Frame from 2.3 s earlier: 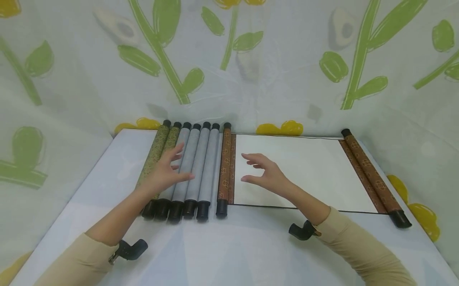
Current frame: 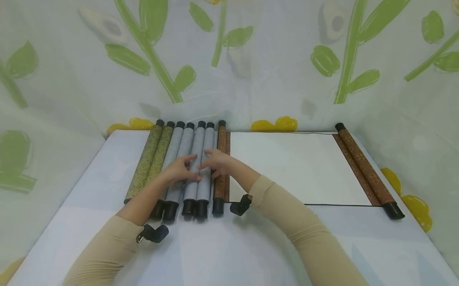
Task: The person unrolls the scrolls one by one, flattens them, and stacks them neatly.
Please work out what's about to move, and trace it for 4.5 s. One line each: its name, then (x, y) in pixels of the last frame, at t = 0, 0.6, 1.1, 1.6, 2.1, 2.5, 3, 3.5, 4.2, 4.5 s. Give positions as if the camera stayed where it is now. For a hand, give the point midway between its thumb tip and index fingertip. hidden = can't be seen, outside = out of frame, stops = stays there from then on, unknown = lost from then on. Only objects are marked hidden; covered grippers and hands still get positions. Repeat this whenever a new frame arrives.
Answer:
gray scroll with black end caps: (199, 168) (199, 166) (203, 161) (208, 160) (216, 161) (222, 161) (227, 163) (233, 164) (237, 165) (236, 165)
left hand: (196, 166) (196, 161) (202, 157) (207, 156) (209, 157) (219, 158) (220, 159) (229, 160) stops
right hand: (199, 159) (196, 157) (199, 148) (206, 148) (218, 151) (222, 151) (233, 152) (237, 153) (245, 152) (244, 153)

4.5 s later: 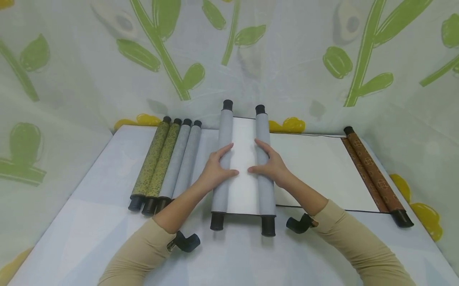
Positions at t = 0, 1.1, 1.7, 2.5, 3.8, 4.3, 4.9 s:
gray scroll with black end caps: (244, 165) (249, 167) (251, 169) (250, 168) (253, 168) stops
left hand: (234, 158) (229, 160) (227, 158) (221, 156) (219, 157) (213, 155) (212, 156)
right hand: (251, 154) (265, 156) (270, 156) (279, 154) (285, 152) (294, 149) (293, 153)

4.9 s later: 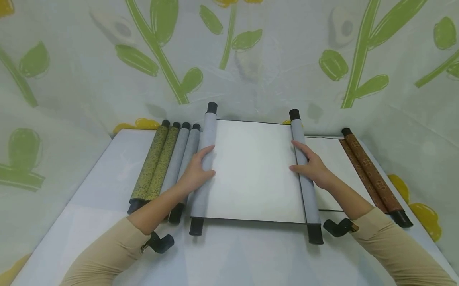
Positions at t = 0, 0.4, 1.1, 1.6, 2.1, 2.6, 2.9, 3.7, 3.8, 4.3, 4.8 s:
gray scroll with black end caps: (255, 171) (257, 173) (256, 171) (258, 171) (259, 171) (260, 171) (261, 171) (264, 171) stops
left hand: (211, 158) (208, 159) (204, 158) (208, 159) (202, 157) (205, 159) (203, 159) (204, 161) (203, 161) (200, 160) (205, 163)
right hand: (292, 154) (298, 156) (301, 155) (304, 156) (310, 154) (311, 156) (312, 155) (319, 153) (319, 153) (321, 154) (324, 154)

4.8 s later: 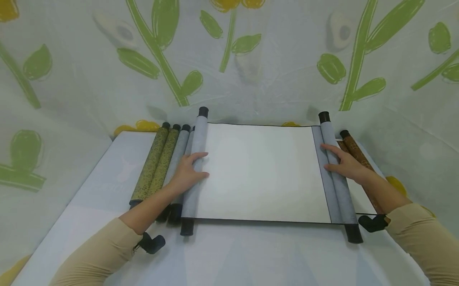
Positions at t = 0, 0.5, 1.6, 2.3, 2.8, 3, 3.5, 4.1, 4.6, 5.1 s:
gray scroll with black end caps: (266, 172) (269, 171) (273, 171) (276, 170) (279, 169) (279, 169) (281, 169) (286, 168) (287, 167) (291, 168)
left hand: (205, 164) (203, 162) (206, 163) (205, 159) (209, 158) (208, 158) (206, 156) (209, 156) (213, 153) (218, 151)
right hand: (323, 155) (326, 155) (333, 152) (338, 152) (343, 151) (344, 151) (348, 152) (354, 151) (358, 149) (358, 151)

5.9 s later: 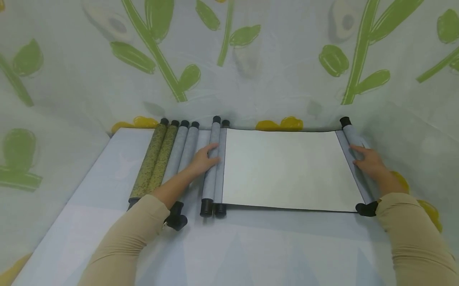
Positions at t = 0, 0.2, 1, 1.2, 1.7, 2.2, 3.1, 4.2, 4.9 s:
left hand: (217, 151) (216, 152) (212, 154) (209, 150) (201, 144) (191, 141) (179, 144) (175, 157) (181, 158)
right hand: (353, 153) (351, 154) (348, 151) (346, 150) (340, 147) (334, 146) (314, 145) (293, 144) (274, 141)

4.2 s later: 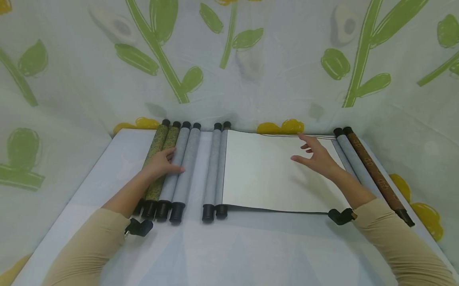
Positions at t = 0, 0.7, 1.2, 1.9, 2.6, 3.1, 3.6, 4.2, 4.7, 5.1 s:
right hand: (294, 146) (275, 143) (264, 141) (246, 141) (227, 140) (219, 141) (205, 143) (187, 148) (187, 153) (187, 154)

